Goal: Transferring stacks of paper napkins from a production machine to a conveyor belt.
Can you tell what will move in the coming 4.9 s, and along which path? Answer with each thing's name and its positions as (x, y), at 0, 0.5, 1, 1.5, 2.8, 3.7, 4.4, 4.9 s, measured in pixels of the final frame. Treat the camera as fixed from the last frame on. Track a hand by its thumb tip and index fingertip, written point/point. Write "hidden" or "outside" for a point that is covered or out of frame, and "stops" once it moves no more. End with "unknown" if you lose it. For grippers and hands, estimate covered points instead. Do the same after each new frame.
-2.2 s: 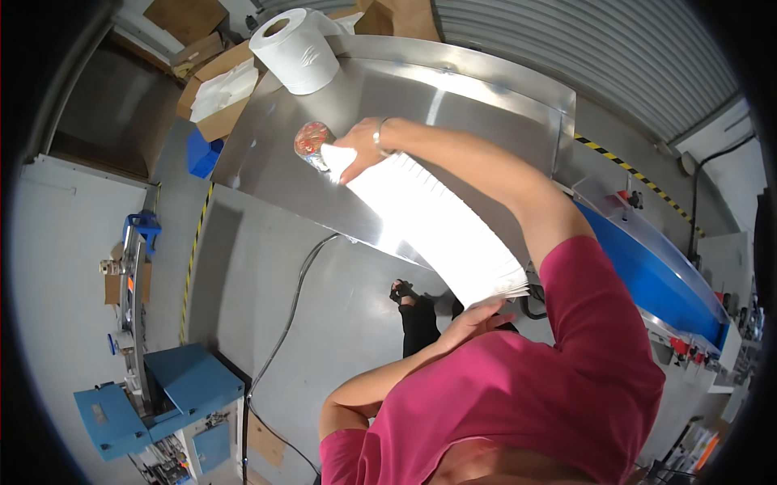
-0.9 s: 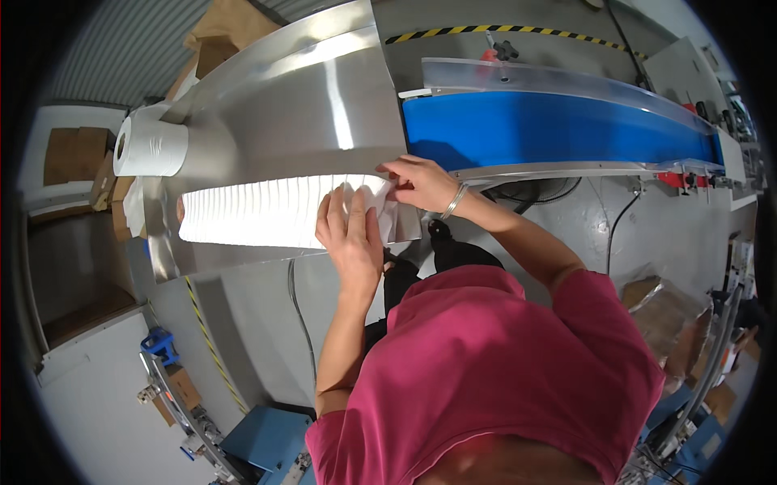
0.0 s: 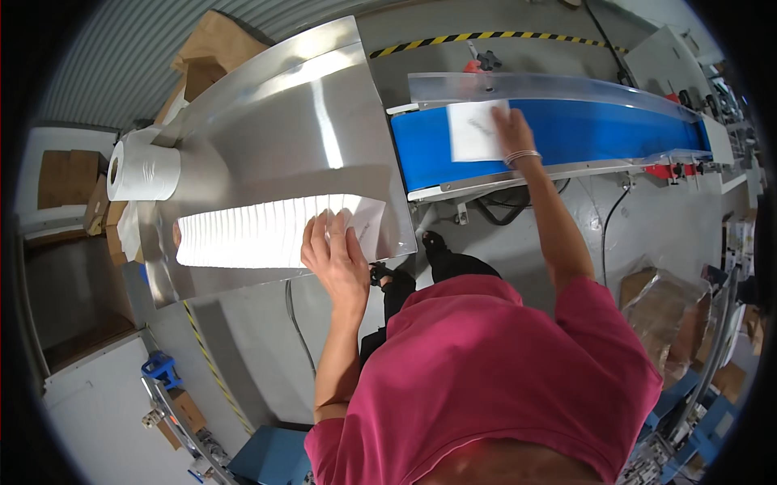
long row of white napkins: (277, 233) (267, 232) (267, 235) (263, 234) (259, 231) (251, 234) (256, 233) (245, 232)
small white napkin stack: (478, 131) (575, 122) (575, 122) (575, 122) hidden hidden hidden hidden
small white napkin stack: hidden (364, 222) (483, 127) (573, 119) (573, 119) hidden hidden hidden
small white napkin stack: hidden hidden hidden (360, 225) (604, 123) (604, 123) (604, 123) hidden
small white napkin stack: hidden hidden hidden hidden (443, 137) (655, 102) stops
small white napkin stack: hidden hidden hidden hidden hidden (300, 226) (466, 128) (604, 108)
left hand: (350, 232)/(343, 214) (352, 234)/(350, 219) (342, 231)/(334, 213) (343, 233)/(340, 217) (324, 232)/(314, 214) (331, 235)/(329, 222) (315, 231)/(308, 214) (320, 231)/(316, 216)
right hand: (483, 115)/(497, 120) (385, 214)/(368, 192) (494, 118)/(506, 117) (375, 207)/(359, 186) (465, 125)/(474, 128) (359, 222)/(343, 201) (484, 121)/(497, 117) (347, 216)/(330, 196)

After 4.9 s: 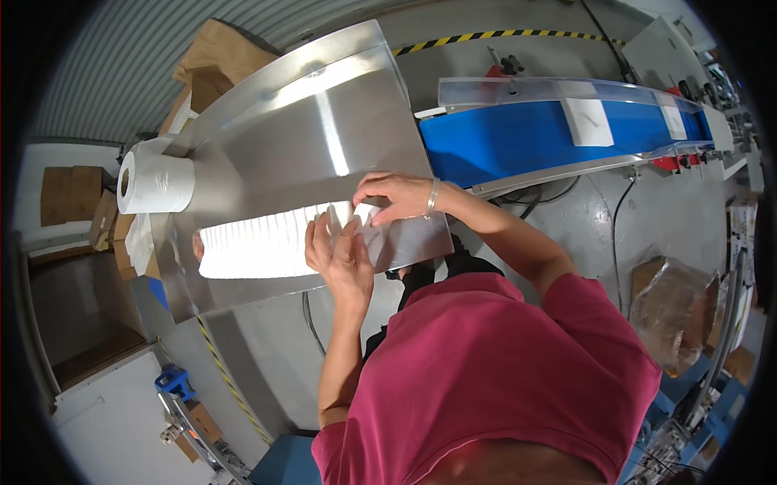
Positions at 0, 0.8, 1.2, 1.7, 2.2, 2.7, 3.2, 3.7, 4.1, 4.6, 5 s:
long row of white napkins: (277, 242) (272, 247) (278, 245) (273, 247) (271, 246) (268, 248) stops
small white napkin stack: (368, 226) (647, 120) (647, 120) (647, 120) (647, 120) (647, 120) (647, 120) (647, 120) hidden hidden hidden
small white napkin stack: hidden (333, 236) (393, 196) (638, 117) (638, 117) (638, 117) (638, 117) (638, 117) (638, 117) hidden hidden
small white napkin stack: hidden hidden hidden hidden (372, 202) (563, 118) stops
small white napkin stack: hidden hidden hidden hidden hidden (312, 241) (434, 157) (679, 118) stops
small white napkin stack: hidden hidden hidden hidden hidden hidden hidden hidden (319, 240) (379, 195) (622, 119)
left hand: (355, 238)/(351, 223) (344, 242)/(342, 224) (331, 242)/(322, 229) (332, 243)/(327, 227) (323, 240)/(311, 226) (329, 244)/(325, 228) (316, 239)/(303, 223) (320, 241)/(304, 225) (322, 242)/(309, 226) (308, 244)/(295, 234) (308, 245)/(300, 229)
right hand: (381, 221)/(362, 202) (392, 206)/(377, 181) (410, 177)/(417, 172) (409, 179)/(399, 155) (404, 175)/(412, 169) (383, 207)/(367, 179) (453, 146)/(456, 142) (359, 214)/(345, 178) (347, 231)/(329, 200) (397, 178)/(402, 170) (462, 132)/(472, 104)

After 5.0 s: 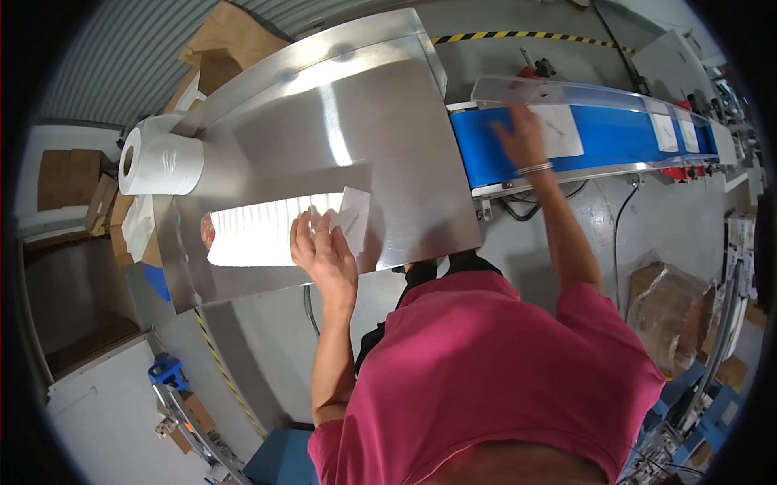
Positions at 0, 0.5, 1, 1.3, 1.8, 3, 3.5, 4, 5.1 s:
long row of white napkins: (287, 229) (275, 233) (279, 230) (279, 233) (271, 232) (267, 239) (264, 236) (265, 232) (259, 237)
small white napkin stack: hidden (355, 223) (476, 153) (541, 136) (541, 136) (541, 136) (541, 136) (541, 136) hidden
small white napkin stack: hidden hidden hidden hidden (374, 212) (654, 124) stops
small white napkin stack: hidden hidden hidden hidden hidden (407, 169) (588, 121) stops
small white napkin stack: hidden hidden hidden hidden hidden hidden (322, 227) (463, 149) (592, 124)
left hand: (334, 233)/(328, 215) (342, 233)/(333, 217) (328, 234)/(316, 217) (326, 234)/(322, 217) (321, 229)/(309, 224) (298, 237)/(288, 221) (310, 236)/(306, 222) (296, 233)/(285, 216) (284, 237)/(276, 224)
right hand: (492, 129)/(505, 102) (361, 216)/(344, 185) (483, 146)/(489, 130) (491, 134)/(499, 110) (384, 204)/(385, 188) (429, 147)/(439, 144) (363, 205)/(350, 176) (489, 136)/(488, 129) (495, 122)/(510, 123)

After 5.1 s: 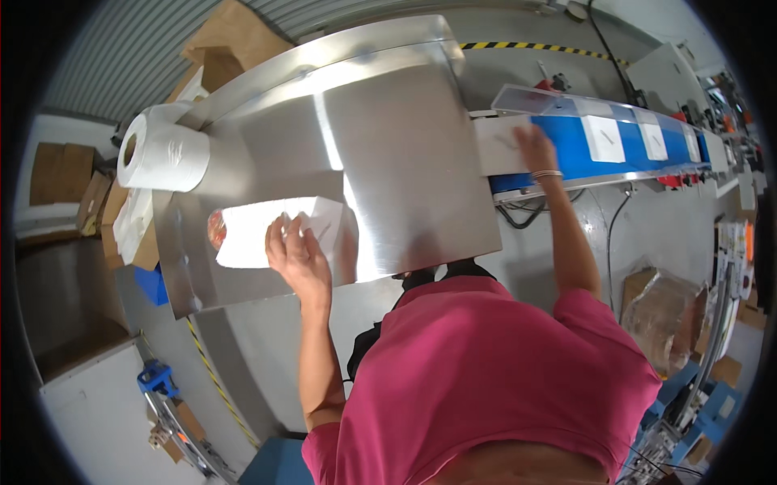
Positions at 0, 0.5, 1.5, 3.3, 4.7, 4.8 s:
long row of white napkins: (278, 233) (271, 228) (268, 225) (268, 232) (249, 230) (252, 226)
small white napkin stack: (504, 144) (682, 156) (682, 156) (682, 156) hidden hidden
small white napkin stack: hidden (337, 220) (602, 148) (602, 148) hidden hidden
small white napkin stack: hidden hidden (329, 225) (679, 151) stops
small white napkin stack: hidden hidden hidden hidden (221, 258) (237, 247)
left hand: (305, 234)/(298, 220) (323, 232)/(317, 217) (312, 226)/(300, 210) (285, 234)/(280, 218) (277, 234)/(274, 218) (282, 230)/(275, 221)
right hand: (514, 131)/(525, 133) (342, 221)/(323, 198) (332, 219)/(318, 195) (421, 165)/(419, 136) (301, 208)/(290, 190) (307, 217)/(295, 199)

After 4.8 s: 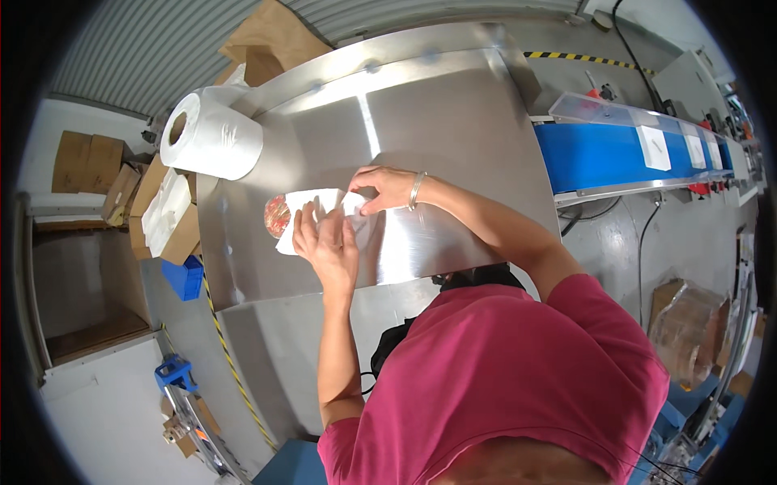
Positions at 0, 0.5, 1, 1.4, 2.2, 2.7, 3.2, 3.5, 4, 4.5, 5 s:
long row of white napkins: (311, 219) (320, 223) (306, 219) (317, 218) (547, 181) (538, 177) (536, 180) (531, 180) (519, 168) (517, 186) (656, 184)
small white napkin stack: (356, 212) (542, 145) (726, 154) (726, 154) (726, 154) (726, 154) (726, 154) (726, 154) hidden hidden hidden
small white napkin stack: hidden hidden (345, 210) (436, 182) (718, 152) (718, 152) (718, 152) (718, 152) (718, 152) (718, 152) hidden
small white napkin stack: hidden hidden hidden hidden hidden (583, 186) (593, 149) (694, 152) stops
small white napkin stack: hidden hidden hidden hidden hidden hidden hidden hidden (530, 181) (623, 142) (683, 150)
left hand: (343, 224)/(336, 214) (328, 223)/(320, 204) (329, 230)/(327, 214) (314, 232)/(279, 206) (483, 212)/(485, 186) (484, 213)/(488, 192) (473, 206)/(470, 178) (466, 206)/(469, 181) (468, 203)/(467, 186) (460, 197)/(448, 180) (563, 174)/(562, 156)
right hand: (367, 213)/(354, 195) (570, 137)/(573, 133) (376, 206)/(359, 184) (403, 183)/(408, 174) (576, 151)/(589, 128) (510, 197)/(499, 173) (594, 152)/(599, 141) (574, 149)/(579, 130) (487, 188)/(475, 165) (619, 133)/(626, 129) (597, 148)/(568, 153)

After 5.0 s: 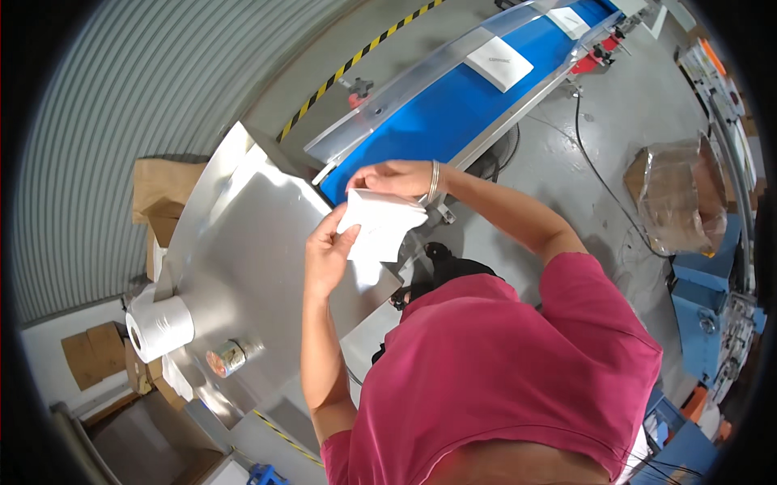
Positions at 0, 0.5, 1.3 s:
long row of white napkins: (380, 223) (454, 102) (561, 67)
left hand: (356, 226)/(350, 205) (370, 217)/(368, 206) (373, 287)/(375, 270)
right hand: (362, 180)/(353, 198) (448, 88)/(453, 85) (410, 313)/(416, 309)

